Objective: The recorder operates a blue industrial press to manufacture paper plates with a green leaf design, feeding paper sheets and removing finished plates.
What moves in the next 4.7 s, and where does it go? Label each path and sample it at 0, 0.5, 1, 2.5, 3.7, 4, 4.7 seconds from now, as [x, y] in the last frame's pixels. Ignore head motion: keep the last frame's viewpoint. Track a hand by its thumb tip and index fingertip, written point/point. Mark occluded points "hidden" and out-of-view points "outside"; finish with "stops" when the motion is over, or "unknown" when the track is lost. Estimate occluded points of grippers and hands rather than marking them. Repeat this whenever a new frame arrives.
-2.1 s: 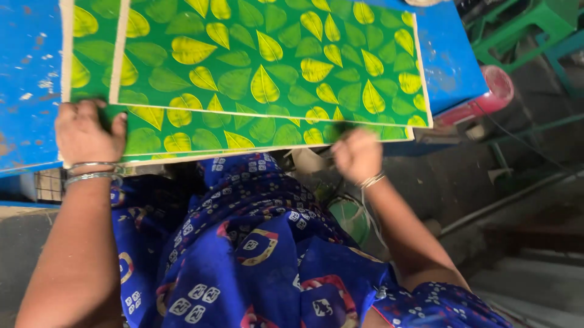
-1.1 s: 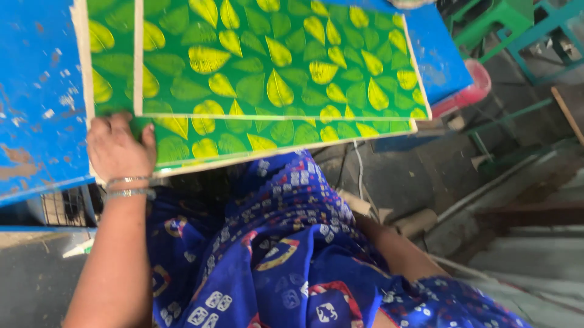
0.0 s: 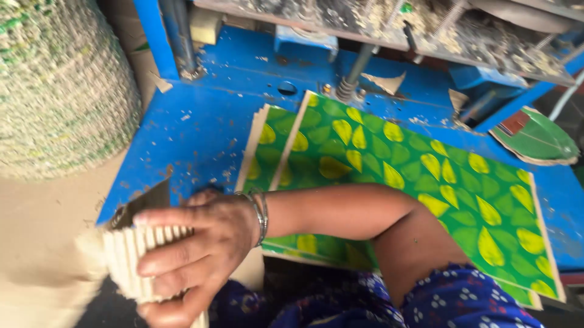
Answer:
green leaf-print paper sheet: [415, 182] [415, 182] [415, 182] [415, 182] [415, 182] [415, 182] [392, 191]
torn corrugated cardboard scrap: [146, 255] [275, 123] hidden hidden hidden hidden hidden
green leaf-print paper plate: hidden hidden hidden outside [385, 187] [235, 15] hidden
green leaf-print paper plate: hidden [505, 2] [505, 2] [505, 2] [419, 183] [255, 25] hidden
left hand: [223, 208]/[212, 192] [233, 198]/[221, 186] [234, 198]/[221, 186] [302, 4]/outside [376, 268]/[374, 233] [195, 211]/[191, 231] [264, 173]/[245, 139]
right hand: [176, 274]/[162, 292] [301, 126]/[300, 117] [294, 120]/[296, 119] [516, 35]/[515, 35] [453, 217]/[451, 209] [423, 211]/[418, 212] [518, 253]/[529, 256]

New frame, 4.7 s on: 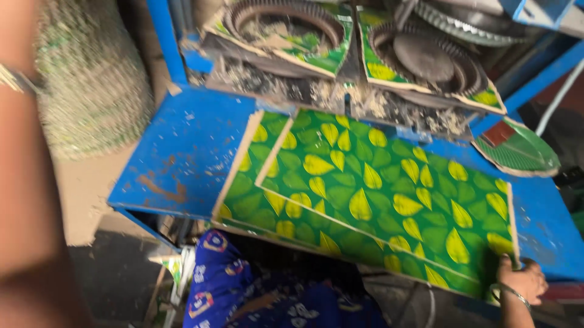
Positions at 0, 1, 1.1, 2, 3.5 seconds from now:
green leaf-print paper sheet: [383, 191] [367, 210] [356, 192] [338, 99] [338, 34]
left hand: [235, 150]/[222, 122] [200, 207]/[187, 190] [161, 205]/[144, 195] [169, 122]/[160, 110] [210, 20]/[200, 10]
right hand: [501, 255]/[512, 258] outside outside outside/[577, 179] [498, 71]/[498, 70]

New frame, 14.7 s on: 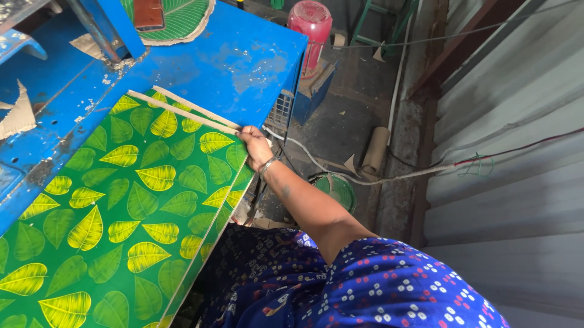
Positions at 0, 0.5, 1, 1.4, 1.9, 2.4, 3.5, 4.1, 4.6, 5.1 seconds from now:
green leaf-print paper sheet: [105, 237] [108, 232] [150, 227] [184, 182] [184, 173] [145, 214] stops
right hand: [238, 132]/[243, 133] [242, 131]/[236, 127] [293, 104]/[285, 103] [314, 108]/[314, 103] [305, 104]/[312, 98] [74, 95]/[58, 68] outside outside outside [120, 242]/[94, 240]

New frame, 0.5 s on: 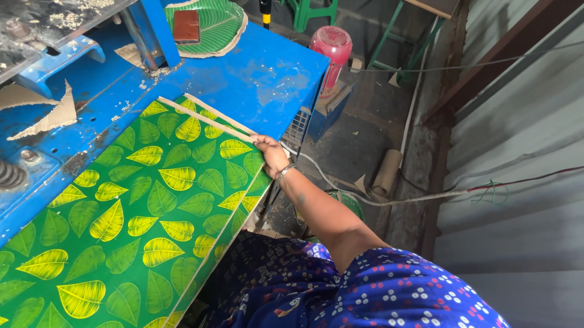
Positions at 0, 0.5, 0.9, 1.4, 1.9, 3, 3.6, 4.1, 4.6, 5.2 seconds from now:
green leaf-print paper sheet: [119, 232] [160, 229] [195, 188] [195, 180] [160, 215] stops
right hand: [256, 142]/[250, 137] [306, 118]/[299, 117] [325, 124]/[326, 119] [317, 120]/[324, 114] [112, 98]/[103, 74] [42, 10]/[38, 12] outside outside [143, 235]/[119, 232] [161, 265]/[147, 272]

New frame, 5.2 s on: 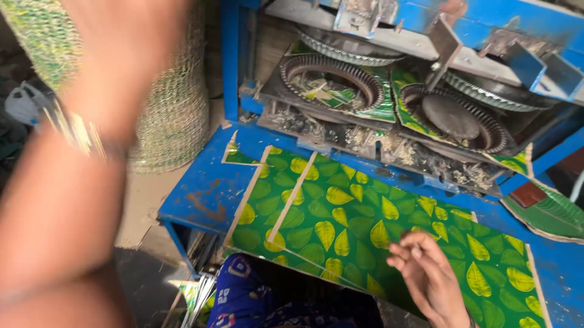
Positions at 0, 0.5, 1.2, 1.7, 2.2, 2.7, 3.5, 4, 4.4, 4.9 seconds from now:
green leaf-print paper sheet: [397, 237] [395, 247] [409, 256] [354, 184] [378, 152] [384, 82] [373, 96] [378, 97] [380, 98] [374, 96]
right hand: [417, 250]/[407, 243] [548, 325]/outside outside outside outside [563, 148]/[565, 143] [527, 156]/[526, 153] [537, 169]/[532, 164] [539, 168]/[531, 165] [533, 172]/[529, 167]

